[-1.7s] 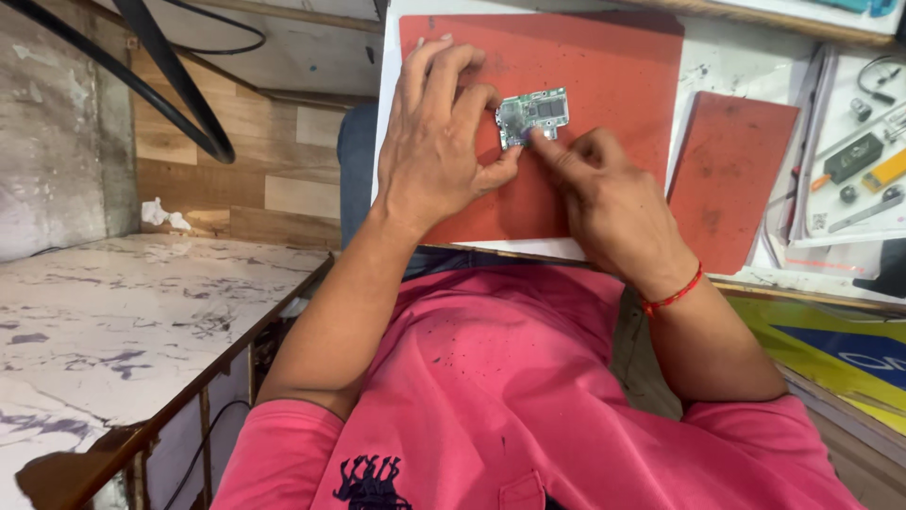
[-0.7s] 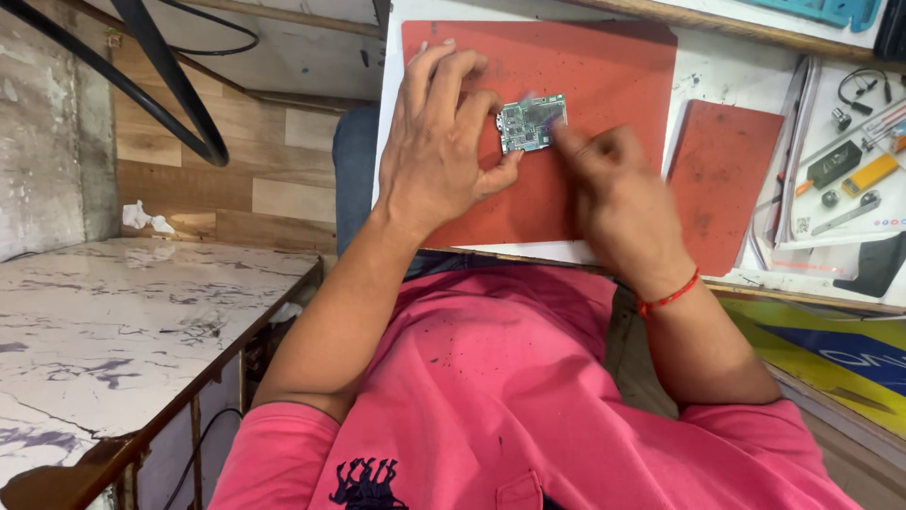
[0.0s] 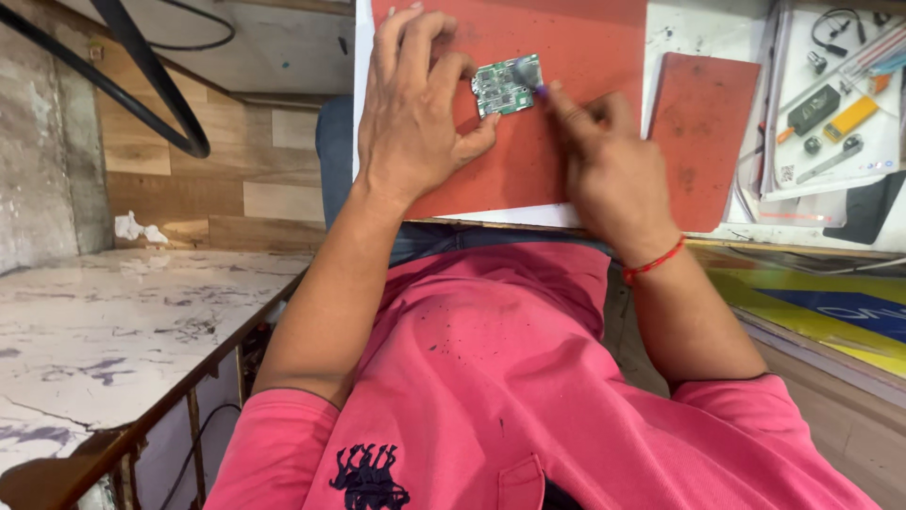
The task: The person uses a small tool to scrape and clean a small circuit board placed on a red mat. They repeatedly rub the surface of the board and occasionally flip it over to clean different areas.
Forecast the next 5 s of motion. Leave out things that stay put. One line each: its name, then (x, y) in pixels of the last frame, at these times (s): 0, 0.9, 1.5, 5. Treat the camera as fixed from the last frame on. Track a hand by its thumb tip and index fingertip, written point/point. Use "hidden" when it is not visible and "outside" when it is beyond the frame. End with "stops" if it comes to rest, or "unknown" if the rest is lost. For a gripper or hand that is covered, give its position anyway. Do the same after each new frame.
teal and purple toothbrush: (541, 92) (489, 49) (479, 91) (523, 96)
small green circuit board: (507, 86) (505, 72) (502, 61) (528, 66)
left hand: (485, 116)/(462, 78) (498, 107)/(473, 56) (486, 104)/(459, 54) (513, 106)/(489, 60)
right hand: (564, 142)/(541, 96) (584, 91)/(533, 41) (552, 105)/(515, 67) unknown

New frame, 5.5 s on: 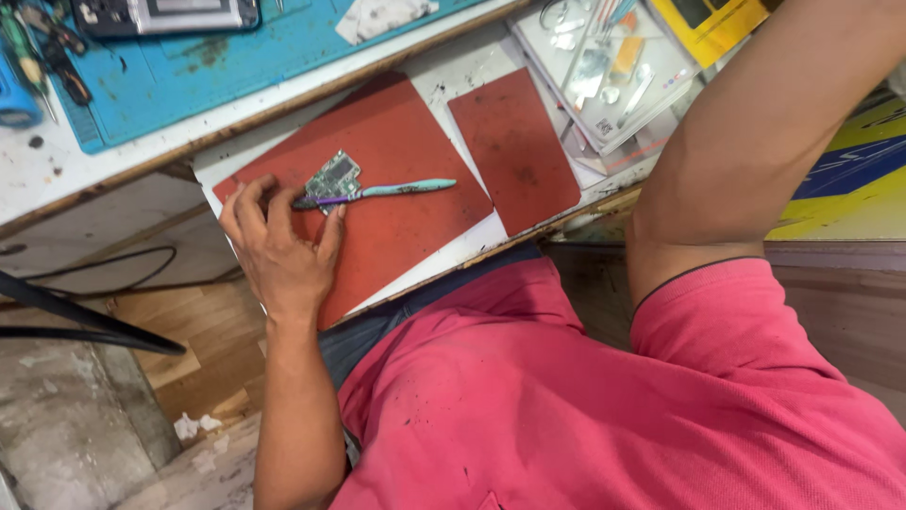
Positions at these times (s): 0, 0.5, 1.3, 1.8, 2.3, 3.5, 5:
teal and purple toothbrush: (371, 191) (371, 191) (371, 191) (371, 191) (371, 191) (346, 185) (363, 189)
small green circuit board: (334, 180) (308, 189) (297, 191) (282, 200) (282, 195) (287, 197) (319, 213)
black U-shaped phone motherboard: hidden hidden (339, 155) (352, 131) (357, 143) stops
left hand: (338, 212)/(296, 194) (313, 220)/(271, 204) (301, 222)/(264, 197) (290, 233)/(257, 206) (285, 232)/(264, 214) (289, 231)/(249, 215) (325, 225)/(293, 204)

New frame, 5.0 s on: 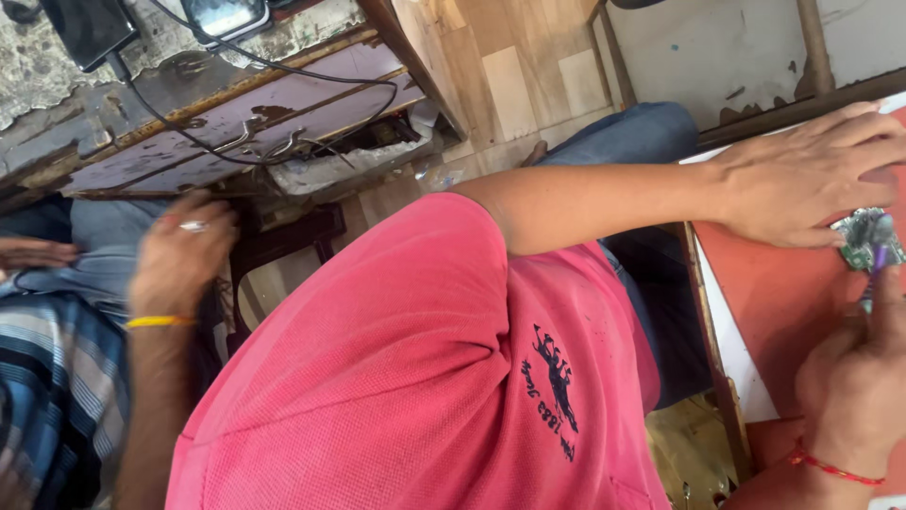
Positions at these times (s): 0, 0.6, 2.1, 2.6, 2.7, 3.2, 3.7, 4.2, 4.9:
teal and purple toothbrush: (875, 269) (895, 233) (885, 218) (880, 221) (869, 226) outside outside outside outside
small green circuit board: (868, 238) (892, 212) outside outside outside outside outside outside outside
left hand: (845, 246)/(880, 203) (867, 226)/outside (865, 219)/outside (858, 222)/outside (851, 221)/outside (870, 224)/outside (871, 217)/outside (862, 214)/outside (871, 211)/outside
right hand: (863, 318)/(882, 280) (879, 291)/(905, 250) (883, 313)/(901, 229) (887, 313)/outside (889, 313)/outside outside outside outside outside

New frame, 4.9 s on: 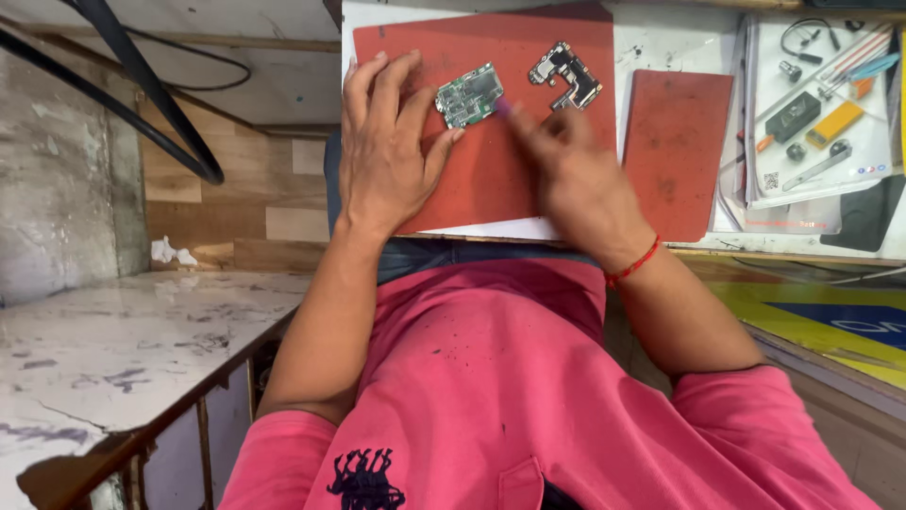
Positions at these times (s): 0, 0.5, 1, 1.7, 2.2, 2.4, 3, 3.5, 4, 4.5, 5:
teal and purple toothbrush: (504, 109) (489, 129) (478, 141) (490, 139) (483, 136) (484, 133) (508, 104) (501, 112) (499, 115) (486, 139) (486, 136)
small green circuit board: (469, 96) (475, 114) (475, 110) (478, 117) (482, 109) (481, 113) (477, 120) (475, 117) (480, 112) (480, 113) (484, 104)
left hand: (455, 138)/(431, 98) (465, 150)/(440, 107) (467, 156)/(439, 99) (461, 156)/(441, 115) (469, 150)/(442, 111) (469, 149)/(440, 112) (467, 151)/(439, 117) (467, 152)/(436, 118) (468, 149)/(440, 122) (467, 148)/(437, 122) (468, 147)/(439, 112)

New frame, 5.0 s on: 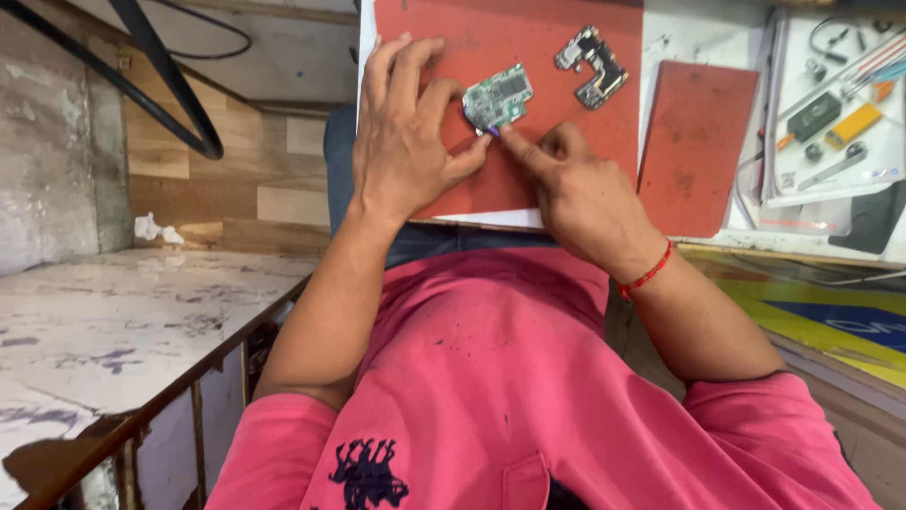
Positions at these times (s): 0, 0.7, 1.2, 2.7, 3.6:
teal and purple toothbrush: (494, 130) (488, 127) (502, 121) (546, 166) (546, 166)
small green circuit board: (497, 98) (495, 99) (501, 89) (491, 108) (475, 98)
left hand: (478, 142)/(450, 104) (479, 144)/(454, 98) (480, 132)/(456, 83) (473, 148)/(453, 107) (453, 135)/(438, 90)

